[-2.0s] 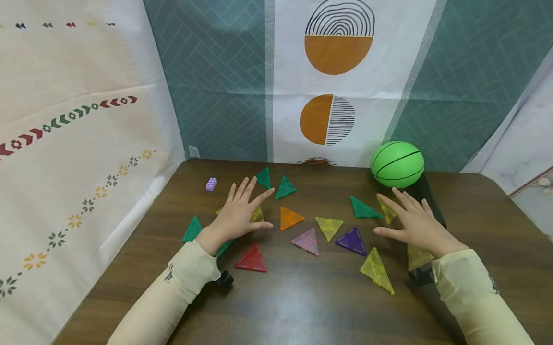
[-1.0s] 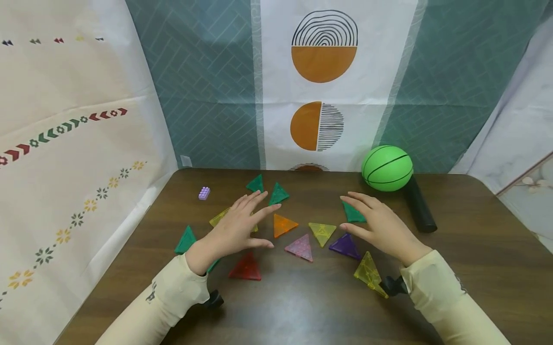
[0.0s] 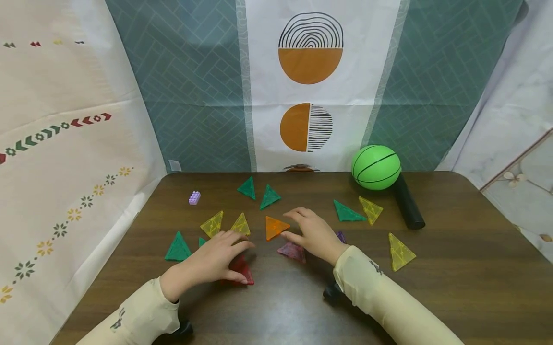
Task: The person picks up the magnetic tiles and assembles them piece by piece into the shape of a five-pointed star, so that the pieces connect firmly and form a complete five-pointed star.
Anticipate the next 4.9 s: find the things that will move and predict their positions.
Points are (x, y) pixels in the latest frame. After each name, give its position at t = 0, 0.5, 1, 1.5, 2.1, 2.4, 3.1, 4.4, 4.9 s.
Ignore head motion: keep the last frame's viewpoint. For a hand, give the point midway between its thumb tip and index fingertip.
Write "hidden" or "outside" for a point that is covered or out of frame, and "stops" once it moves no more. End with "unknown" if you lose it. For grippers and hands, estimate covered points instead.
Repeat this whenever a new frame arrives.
red triangle tile: (241, 272) (241, 273) (242, 269) (247, 263) (250, 260) (252, 258) (255, 255) (268, 256) (275, 257)
orange triangle tile: (275, 227) (274, 227) (274, 228) (272, 232) (266, 242) (267, 249) (272, 251) (285, 261) (292, 263)
pink triangle tile: (293, 251) (293, 251) (293, 251) hidden hidden hidden (291, 253) (306, 254) (305, 255)
left hand: (249, 265) (245, 271) (244, 271) (249, 264) (251, 262) (252, 261) (266, 257) (276, 267) (283, 268)
right hand: (280, 226) (269, 231) (268, 237) (266, 242) (262, 253) (263, 259) (286, 256) (302, 264) (301, 267)

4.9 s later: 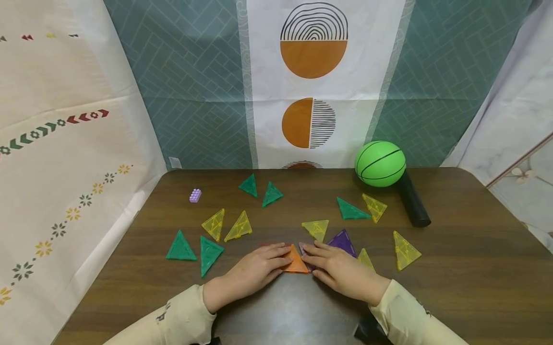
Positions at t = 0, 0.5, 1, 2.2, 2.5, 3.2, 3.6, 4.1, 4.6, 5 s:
yellow equilateral triangle tile: (316, 229) (316, 229) (316, 229) (298, 226) (291, 226) (278, 234) stops
right hand: (304, 266) (303, 263) (318, 232) (295, 229) (287, 229) (274, 236) (272, 238) (281, 226) (313, 229) (330, 244)

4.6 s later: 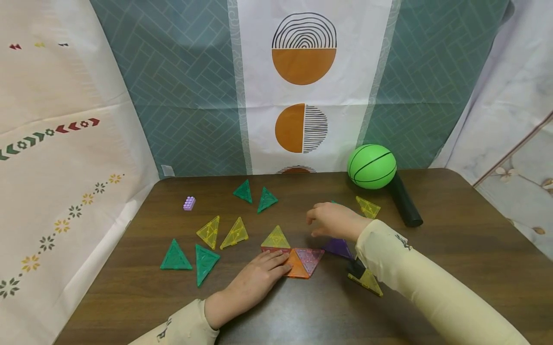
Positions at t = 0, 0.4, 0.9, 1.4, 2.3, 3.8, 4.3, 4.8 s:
purple triangle tile: (337, 247) (335, 245) (335, 242) (330, 236) (309, 235) stops
right hand: (309, 232) (327, 247) (330, 245) (325, 238) (306, 235) (301, 263) (303, 264) (305, 260)

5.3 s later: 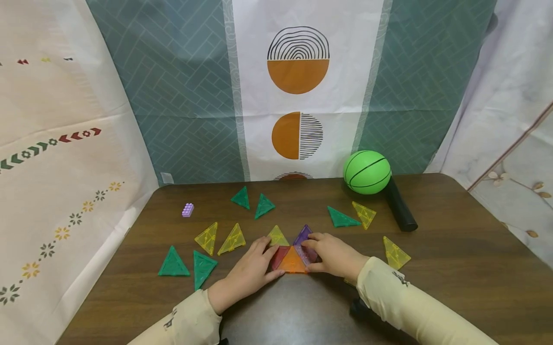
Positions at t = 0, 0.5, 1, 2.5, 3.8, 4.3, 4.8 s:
orange triangle tile: (292, 262) (294, 257) (300, 252) stops
yellow right triangle tile: (395, 254) (395, 254) (395, 254) (394, 254) (384, 260) (371, 266) (360, 269)
left hand: (279, 259) (282, 256) (288, 253) (349, 269) (350, 276) (343, 274) (342, 274)
right hand: (302, 257) (304, 253) (310, 244) (379, 256) (376, 264) (363, 267) (352, 271)

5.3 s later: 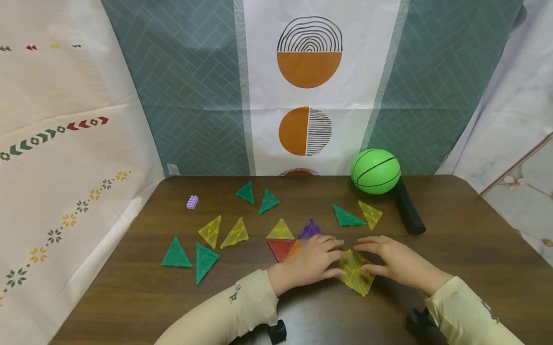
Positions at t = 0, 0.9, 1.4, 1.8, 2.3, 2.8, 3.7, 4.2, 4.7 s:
yellow right triangle tile: (371, 214) (370, 213) (369, 213) (367, 212) (363, 212) (355, 216) stops
left hand: (346, 265) (343, 216) (343, 219) (341, 221) (338, 222) (339, 226) (339, 225) (328, 220) (310, 218)
right hand: (355, 260) (364, 219) (365, 216) (364, 217) (361, 217) (353, 219) (348, 217) (338, 209) (320, 210)

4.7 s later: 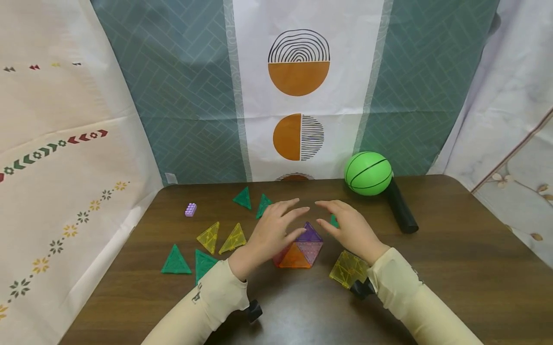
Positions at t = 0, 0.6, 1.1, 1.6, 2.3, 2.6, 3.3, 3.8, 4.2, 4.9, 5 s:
green triangle tile: (243, 197) (243, 197) (243, 197) (245, 198) (243, 199) (246, 200) (254, 207) stops
left hand: (305, 220) (267, 224) (250, 211) (249, 203) (248, 209) (249, 211) (254, 222) (254, 221) (242, 221) (218, 237) (216, 239)
right hand: (314, 212) (292, 220) (275, 212) (264, 203) (265, 209) (266, 211) (267, 214) (263, 216) (255, 216) (239, 231) (236, 234)

